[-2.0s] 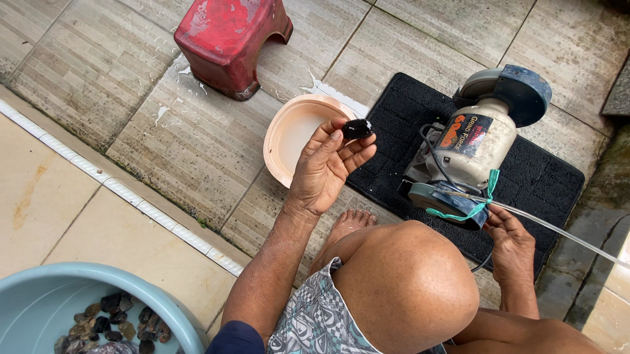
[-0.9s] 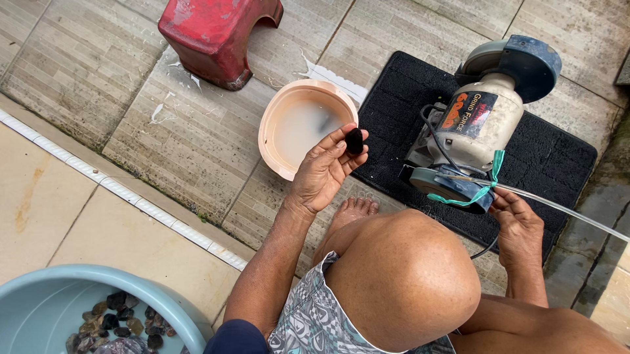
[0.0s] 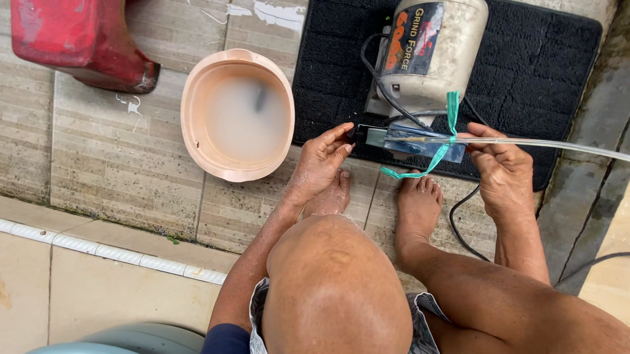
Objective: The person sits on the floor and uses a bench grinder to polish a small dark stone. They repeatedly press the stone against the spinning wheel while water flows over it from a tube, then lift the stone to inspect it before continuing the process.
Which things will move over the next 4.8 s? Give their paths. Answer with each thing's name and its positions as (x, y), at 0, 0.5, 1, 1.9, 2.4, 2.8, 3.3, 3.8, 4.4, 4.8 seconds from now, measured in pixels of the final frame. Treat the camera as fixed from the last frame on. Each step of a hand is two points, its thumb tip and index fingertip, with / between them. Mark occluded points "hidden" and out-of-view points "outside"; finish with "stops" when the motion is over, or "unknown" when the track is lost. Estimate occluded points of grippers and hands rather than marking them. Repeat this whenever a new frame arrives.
left hand: (351, 148)/(352, 126) (356, 148)/(361, 127) (358, 149)/(363, 127) stops

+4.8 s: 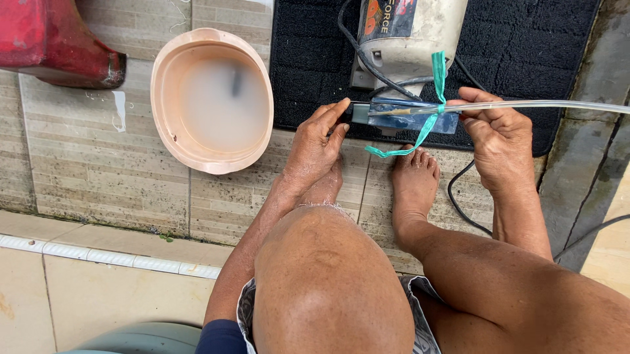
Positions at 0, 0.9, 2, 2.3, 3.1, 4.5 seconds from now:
small dark stone: (346, 113) (347, 113) (309, 113) (286, 121) (315, 109) (345, 111)
left hand: (344, 126)/(347, 100) (344, 127)/(348, 101) (315, 129)/(306, 95) (271, 108)/(284, 104) (304, 117)/(310, 95) (343, 119)/(346, 104)
right hand: (464, 121)/(452, 104) (464, 121)/(454, 108) (465, 118)/(461, 91) (463, 115)/(461, 91) (464, 117)/(460, 95) (465, 119)/(457, 111)

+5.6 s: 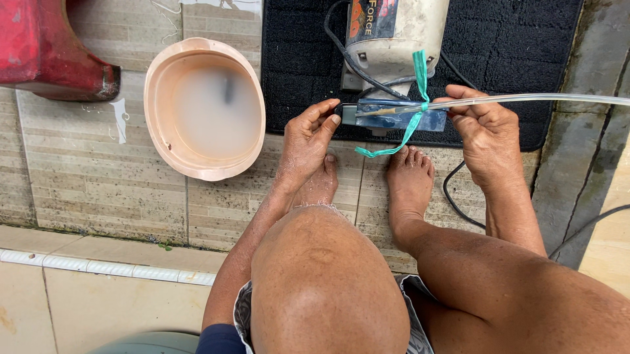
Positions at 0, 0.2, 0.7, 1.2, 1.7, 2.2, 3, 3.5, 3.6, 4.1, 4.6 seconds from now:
small dark stone: (337, 112) (338, 112) (337, 113) (337, 113) (338, 109) (338, 110) (270, 133) (253, 129) (263, 124) (328, 116) (332, 115)
left hand: (337, 118)/(339, 102) (336, 117)/(339, 101) (337, 119)/(339, 103) (337, 120)/(339, 104) (337, 117)/(339, 101) (336, 118)/(340, 102) (269, 146)/(265, 116) (230, 130)/(250, 112) (249, 131)/(261, 106) (325, 128)/(327, 107) (330, 128)/(330, 104)
right hand: (453, 119)/(441, 105) (451, 116)/(440, 101) (453, 117)/(439, 103) (454, 117)/(441, 105) (452, 117)/(440, 105) (453, 118)/(439, 103) (453, 115)/(447, 92) (453, 118)/(448, 91) (455, 117)/(448, 91) (447, 119)/(441, 94) (449, 118)/(439, 108)

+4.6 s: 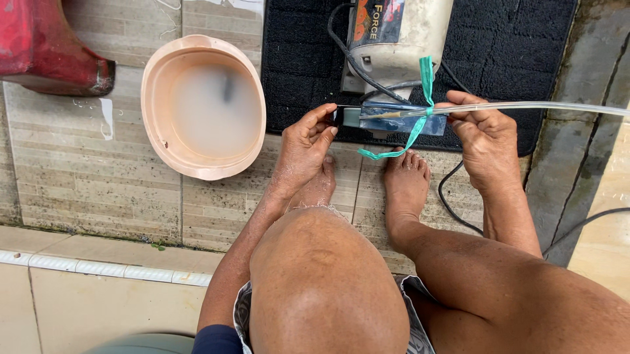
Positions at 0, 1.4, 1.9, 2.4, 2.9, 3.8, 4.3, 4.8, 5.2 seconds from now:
small dark stone: (337, 117) (338, 117) (339, 117) (338, 116) (337, 117) (338, 117) (338, 116) (229, 102) (207, 120)
left hand: (334, 130)/(335, 106) (335, 128)/(341, 105) (334, 127)/(341, 104) (334, 126)/(341, 103) (335, 128)/(340, 104) (334, 129)/(341, 105) (335, 128)/(342, 105) (243, 109)/(225, 90) (217, 123)/(209, 114)
right hand: (452, 123)/(443, 113) (453, 123)/(440, 108) (453, 122)/(441, 108) (453, 121)/(441, 107) (452, 122)/(440, 108) (453, 120)/(439, 107) (454, 122)/(440, 109) (450, 126)/(448, 99) (446, 131)/(440, 106)

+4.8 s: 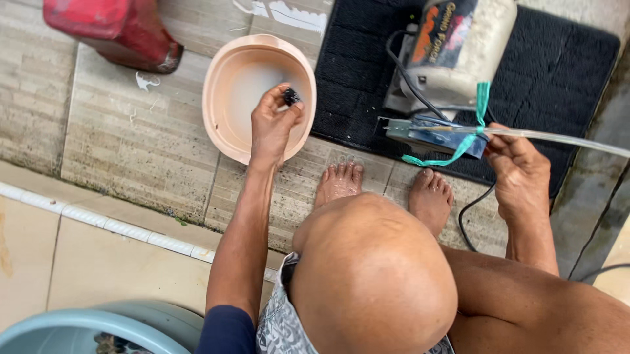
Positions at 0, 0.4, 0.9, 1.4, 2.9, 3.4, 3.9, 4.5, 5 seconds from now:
small dark stone: (290, 96) (261, 111) (281, 123) (274, 121) (314, 80) (312, 62) (315, 66) (323, 70) (335, 65)
left hand: (302, 105)/(289, 85) (269, 115)/(263, 105) (291, 124)/(283, 116) (271, 132)/(271, 109) (297, 86)/(300, 68) (299, 81)/(309, 39) (308, 90)/(309, 48) (312, 88)/(310, 46) (326, 76)/(334, 36)
right hand: (489, 152)/(491, 127) (484, 156)/(482, 133) (485, 155)/(483, 129) (490, 157)/(484, 127) (501, 133)/(482, 129) (498, 133)/(480, 128) stops

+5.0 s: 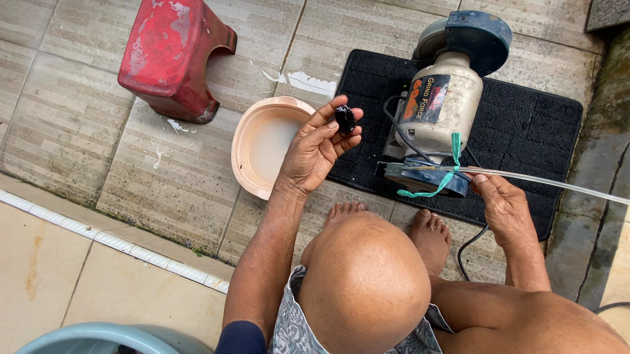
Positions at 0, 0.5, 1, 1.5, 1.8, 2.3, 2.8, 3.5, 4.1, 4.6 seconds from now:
small dark stone: (345, 119) (383, 116) (463, 37) (435, 13) (431, 24) (421, 32) (428, 34) (433, 44) (432, 50) (423, 42)
left hand: (338, 127)/(344, 100) (374, 121)/(387, 94) (449, 44)/(474, 6) (424, 27)/outside (418, 39)/outside (408, 43)/outside (415, 51)/outside (426, 62)/(437, 14) (439, 71)/(439, 23) (442, 69)/(425, 14)
right hand: (477, 177)/(465, 172) (481, 177)/(471, 168) (476, 175)/(465, 167) (472, 169)/(460, 164) (484, 165)/(461, 166) (494, 164)/(464, 164) stops

